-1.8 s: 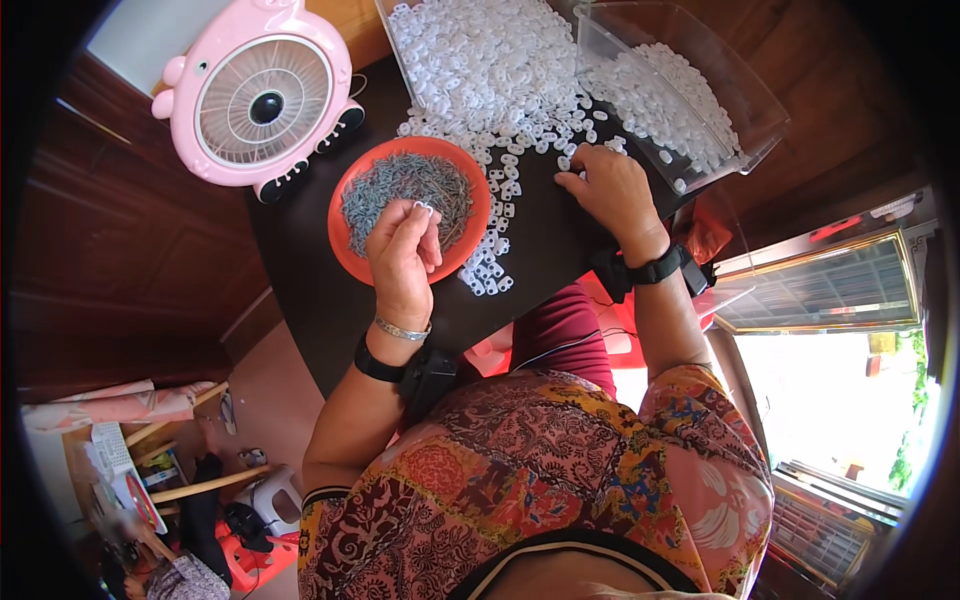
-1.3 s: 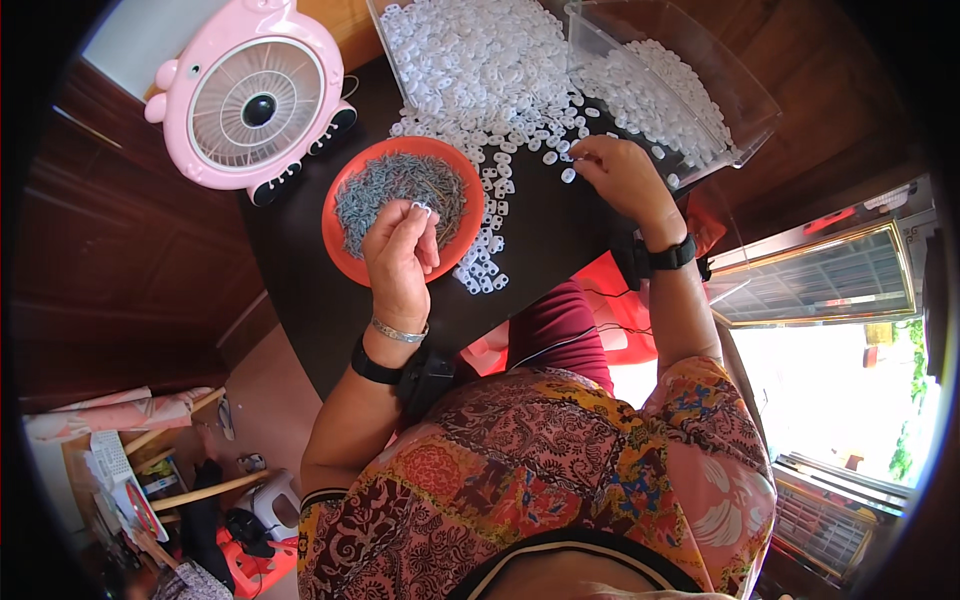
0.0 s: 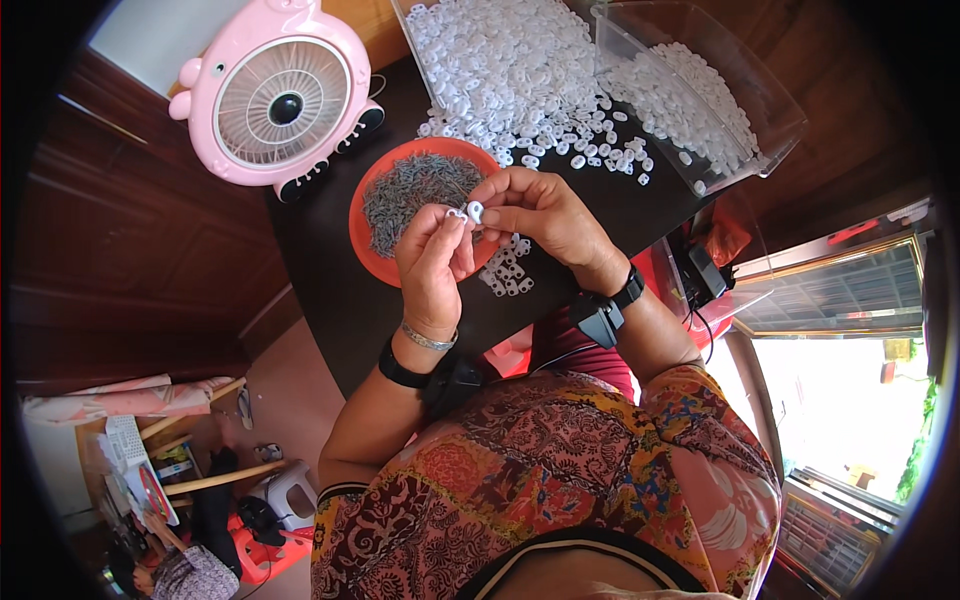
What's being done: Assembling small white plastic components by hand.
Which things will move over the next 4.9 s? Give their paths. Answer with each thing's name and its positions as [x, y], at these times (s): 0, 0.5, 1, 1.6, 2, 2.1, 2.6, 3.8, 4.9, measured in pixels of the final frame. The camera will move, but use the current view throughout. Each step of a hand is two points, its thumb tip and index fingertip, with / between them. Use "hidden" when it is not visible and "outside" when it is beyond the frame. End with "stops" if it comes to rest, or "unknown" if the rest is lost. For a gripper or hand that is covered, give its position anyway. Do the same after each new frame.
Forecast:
left hand: [449, 214]/[465, 227] [445, 213]/[462, 227] [456, 214]/[468, 229] [462, 218]/[472, 235] [461, 219]/[471, 235] [462, 221]/[472, 236] [462, 221]/[476, 235] [471, 226]/[479, 240] [464, 220]/[478, 238]
right hand: [487, 218]/[472, 201] [483, 229]/[468, 213] [485, 200]/[473, 196] [488, 199]/[472, 190] [493, 201]/[476, 194] [493, 200]/[476, 195] [491, 203]/[477, 195] [490, 216]/[476, 208] [478, 249]/[468, 207]

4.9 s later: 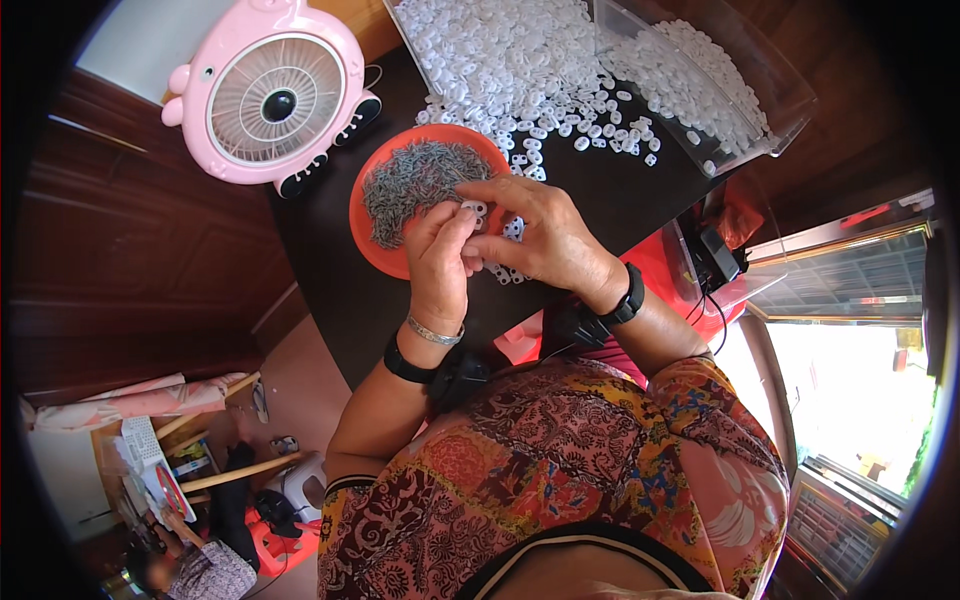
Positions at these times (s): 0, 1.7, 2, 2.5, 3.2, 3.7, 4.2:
white plastic two-hole base piece: [473, 211] [480, 227] [481, 225] [491, 236] [479, 256] [467, 264] [468, 263]
white oval plastic cap: [474, 207] hidden hidden [491, 233] [481, 253] [469, 262] [469, 260]
left hand: [464, 207]/[480, 226] [457, 219]/[477, 238] [458, 218]/[476, 239] [463, 228]/[472, 254] [470, 256]/[469, 268] [459, 263]/[467, 271] [451, 252]/[467, 263]
right hand: [480, 237]/[468, 194] [477, 241]/[471, 210] [476, 241]/[474, 212] [488, 257]/[484, 223] [498, 267]/[490, 266] [477, 291]/[486, 297] [476, 285]/[482, 251]

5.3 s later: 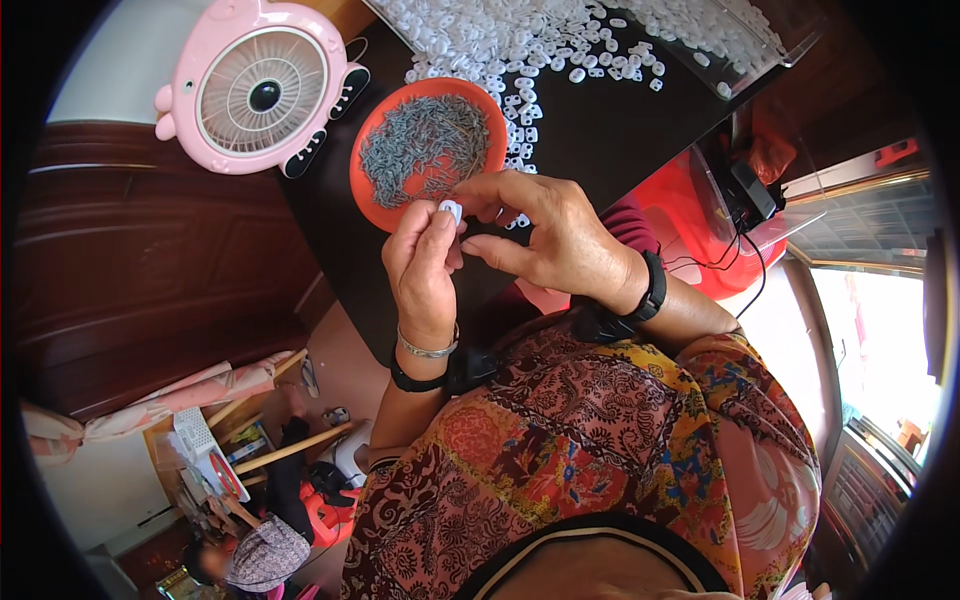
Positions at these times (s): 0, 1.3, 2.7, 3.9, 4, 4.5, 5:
white plastic two-hole base piece: [450, 213] [469, 243] hidden hidden hidden hidden hidden
white oval plastic cap: [450, 208] [469, 240] hidden hidden hidden hidden hidden
left hand: [442, 212]/[458, 231] [445, 228]/[457, 252] [389, 180]/[406, 196] [429, 178]/[433, 190] [432, 174]/[437, 186] stops
right hand: [481, 236]/[462, 199] [473, 269]/[471, 231] [708, 137]/[716, 133] [583, 51]/[583, 44] [582, 51]/[584, 38] [572, 35]/[572, 30] [578, 24]/[582, 16]

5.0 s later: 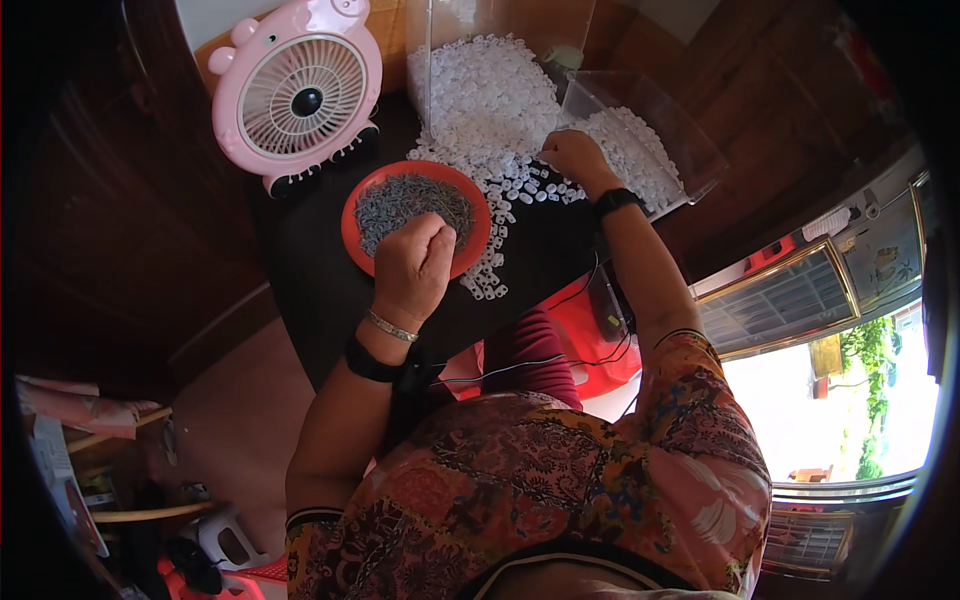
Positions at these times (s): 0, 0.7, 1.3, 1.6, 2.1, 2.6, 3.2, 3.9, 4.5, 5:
white plastic two-hole base piece: hidden hidden [432, 210] [430, 213] [395, 206] [398, 209] [406, 214] [296, 189] [411, 332] [461, 347]
small metal pin: hidden hidden hidden hidden hidden hidden [418, 207] [453, 234] [471, 299] [465, 337]
left hand: [448, 231]/[443, 243] [446, 230]/[441, 239] [434, 217]/[441, 231] [430, 219]/[435, 232] [395, 205]/[403, 219] [391, 210]/[397, 221] [404, 216]/[404, 231] [282, 190]/[298, 199] [400, 334]/[407, 347] [456, 347]/[456, 363]
right hand: [543, 158]/[546, 153] [537, 166]/[531, 163] [440, 213]/[439, 201] [441, 220]/[438, 210] [437, 222]/[430, 210] [423, 233]/[426, 223] [431, 214]/[424, 207] [465, 242]/[457, 237] [479, 299]/[478, 306] [474, 331]/[469, 338]

